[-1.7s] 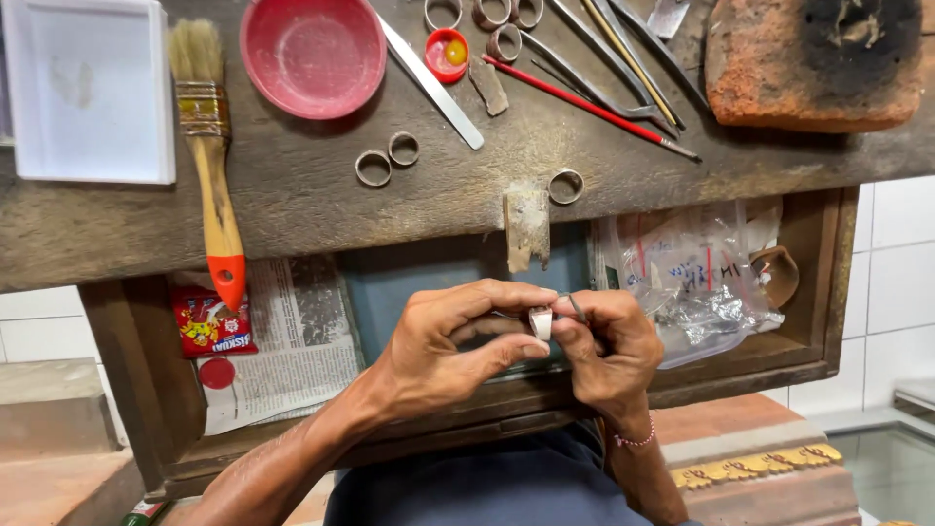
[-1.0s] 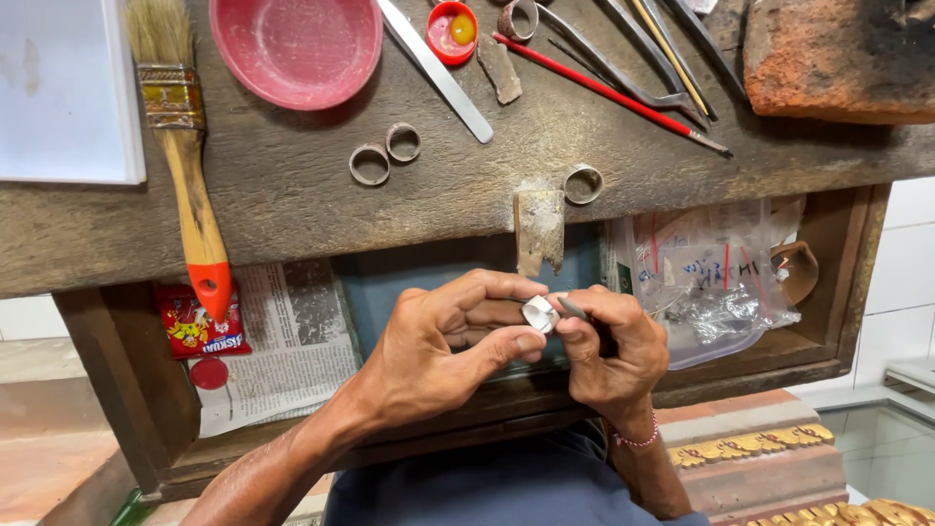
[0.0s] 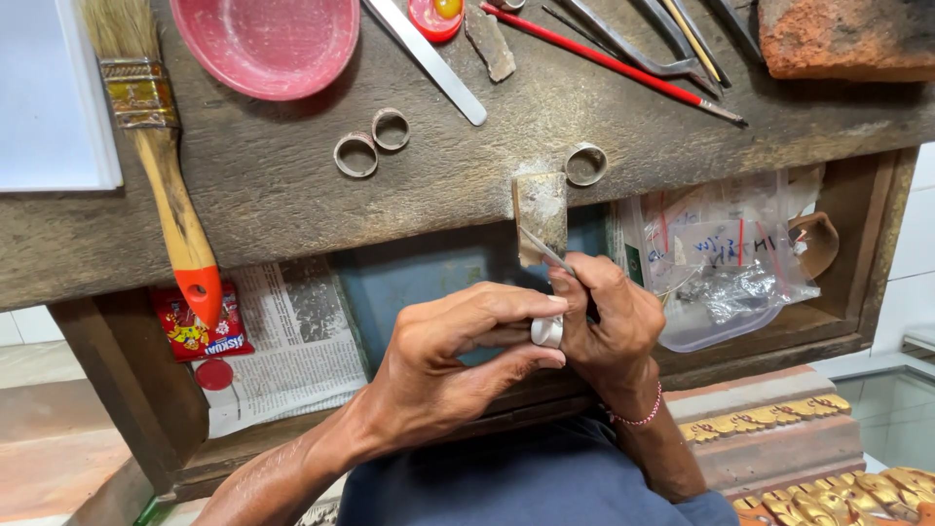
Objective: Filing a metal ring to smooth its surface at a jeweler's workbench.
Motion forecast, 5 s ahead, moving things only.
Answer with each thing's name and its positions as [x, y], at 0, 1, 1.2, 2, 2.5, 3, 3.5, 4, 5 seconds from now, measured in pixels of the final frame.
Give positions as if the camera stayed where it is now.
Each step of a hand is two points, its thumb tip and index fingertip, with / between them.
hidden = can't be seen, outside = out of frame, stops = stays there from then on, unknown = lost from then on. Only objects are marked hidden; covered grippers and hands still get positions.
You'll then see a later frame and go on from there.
wide silver ring: [546, 330] [545, 321] [530, 311] [523, 328] [529, 308] [528, 311] [523, 307] stops
small metal file: [552, 257] [541, 262] [600, 317] [568, 321] [553, 333] [555, 326] [595, 272] [568, 272] [554, 272]
left hand: [555, 365]/[561, 308] [550, 352]/[550, 300] [531, 338]/[544, 287] [516, 353]/[525, 324] [515, 344]/[529, 292] [521, 339]/[525, 291] [522, 335]/[527, 287] [517, 332]/[523, 286] [513, 328]/[519, 284]
right hand: [565, 277]/[568, 265] [552, 274]/[556, 267] [588, 302]/[573, 295] [556, 325]/[566, 311] [547, 331]/[552, 323] [556, 326]/[547, 315] [584, 288]/[577, 268] [566, 289]/[561, 272] [556, 291]/[549, 271]

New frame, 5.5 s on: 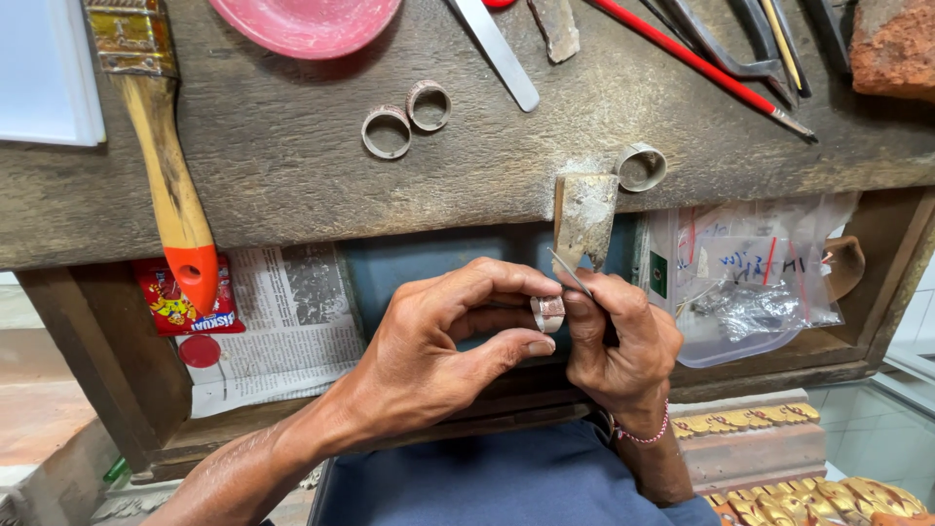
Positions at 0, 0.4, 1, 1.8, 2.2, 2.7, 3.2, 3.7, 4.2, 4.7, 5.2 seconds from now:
wide silver ring: [548, 313] [545, 311] [566, 271] [618, 173] [606, 163] [627, 181] [626, 185] [640, 175] stops
small metal file: [573, 275] [566, 274] [584, 284] [658, 244] [644, 208] [650, 223] [621, 230] [618, 227] [612, 209] [622, 225] [607, 199]
dull silver ring band: [640, 168] [640, 168] [640, 168] [640, 168] [660, 149] [674, 140] stops
left hand: [545, 346]/[555, 294] [547, 345]/[555, 291] [569, 298]/[576, 246] [621, 204]/[657, 138] [616, 201]/[643, 127] [631, 210]/[658, 160] [625, 216]/[651, 163] [652, 203]/[661, 156] [648, 209]/[657, 167] stops
right hand: [578, 297]/[579, 278] [576, 299]/[576, 278] [615, 318]/[596, 285] [670, 286]/[691, 249] [672, 263]/[683, 225] [671, 274]/[680, 239] [647, 278]/[651, 245] [666, 271]/[652, 238] [649, 260]/[642, 219] [653, 275]/[650, 234] [660, 252]/[645, 210]

